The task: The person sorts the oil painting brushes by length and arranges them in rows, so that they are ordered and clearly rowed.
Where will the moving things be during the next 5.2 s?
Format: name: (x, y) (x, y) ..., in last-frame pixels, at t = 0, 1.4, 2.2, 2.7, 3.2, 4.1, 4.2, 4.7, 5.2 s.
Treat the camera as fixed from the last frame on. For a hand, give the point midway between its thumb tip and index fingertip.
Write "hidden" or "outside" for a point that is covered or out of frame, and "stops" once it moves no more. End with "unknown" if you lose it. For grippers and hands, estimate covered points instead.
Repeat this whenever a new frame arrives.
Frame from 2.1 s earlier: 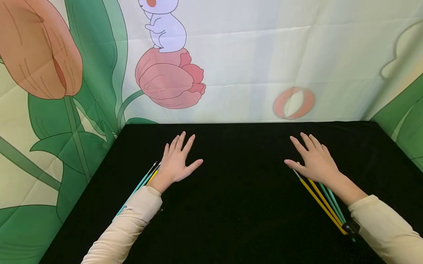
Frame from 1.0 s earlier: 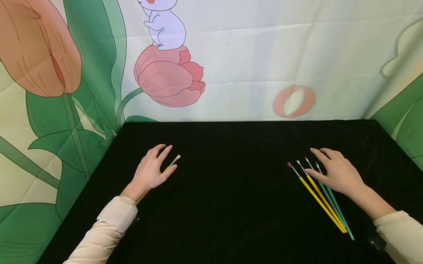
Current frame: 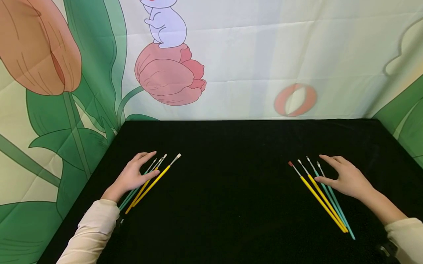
teal paintbrush: (136, 188) (136, 188) (137, 187) (141, 182) (148, 179) (160, 171) (162, 169) (169, 163) (173, 157)
teal paintbrush: (336, 201) (336, 201) (338, 198) (334, 194) (331, 190) stops
left hand: (162, 159) (151, 169) (152, 169) (154, 170) (160, 166) (170, 158) (172, 157) (178, 152) (181, 147)
right hand: (310, 164) (315, 172) (317, 173) (313, 171) (309, 168) (306, 166) stops

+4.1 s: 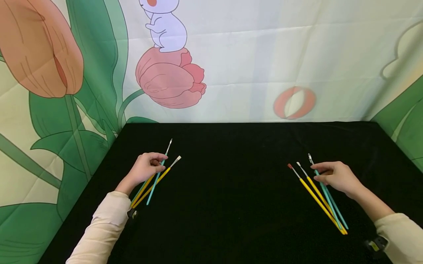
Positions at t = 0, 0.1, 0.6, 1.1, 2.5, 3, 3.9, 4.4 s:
teal paintbrush: (159, 172) (161, 170) (169, 165) (173, 159) (192, 148) (198, 146) (207, 146) (211, 147)
teal paintbrush: (328, 191) (328, 191) (328, 191) (328, 190) (327, 189) (327, 188) (321, 188) (313, 185)
left hand: (170, 160) (171, 159) (178, 154) (181, 149) (198, 141) (203, 139) (210, 139) (214, 141)
right hand: (305, 168) (305, 168) (305, 168) (304, 168) (304, 166) (304, 166) (301, 166) (296, 164)

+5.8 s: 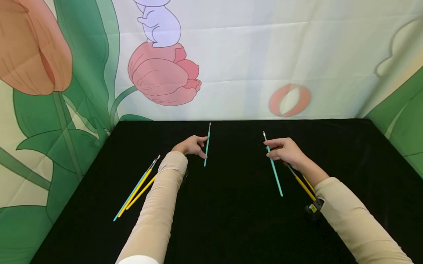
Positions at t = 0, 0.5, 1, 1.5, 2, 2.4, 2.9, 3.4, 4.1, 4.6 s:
teal paintbrush: (273, 164) (266, 161) (259, 156) (249, 154) (243, 149) (239, 148) (235, 146) (229, 144) (221, 145) (216, 145)
right hand: (261, 147) (256, 144) (251, 141) (243, 140) (238, 136) (236, 135) (230, 134) (225, 132) (219, 134) (215, 135)

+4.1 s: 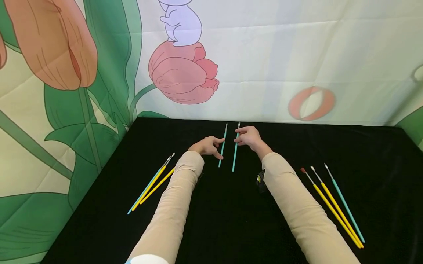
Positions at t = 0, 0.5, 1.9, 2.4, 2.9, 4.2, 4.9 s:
left hand: (224, 146) (223, 146) (222, 143) (221, 144) (217, 146) (215, 156) (205, 168)
right hand: (234, 135) (230, 135) (237, 137) (248, 140) (256, 143) (278, 157) (303, 172)

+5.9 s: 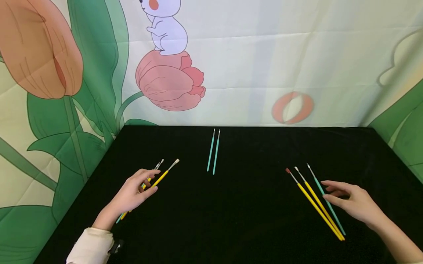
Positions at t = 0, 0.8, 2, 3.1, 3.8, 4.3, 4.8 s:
teal paintbrush: (141, 189) (141, 189) (138, 192) (142, 184) (149, 179) (156, 172) (165, 164)
teal paintbrush: (326, 199) (326, 199) (323, 199) (326, 190) (324, 189) stops
left hand: (163, 176) (148, 179) (146, 182) (152, 179) (161, 175) (166, 170) (172, 164)
right hand: (313, 184) (318, 187) (314, 193) (316, 184) (314, 182) stops

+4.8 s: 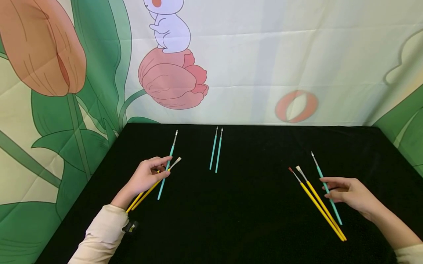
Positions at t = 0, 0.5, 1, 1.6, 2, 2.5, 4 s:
teal paintbrush: (168, 165) (174, 161) (183, 158) (191, 154) (196, 153) (200, 150) (206, 144)
left hand: (175, 163) (182, 159) (188, 155) (197, 152) (201, 151) (204, 148) (210, 143)

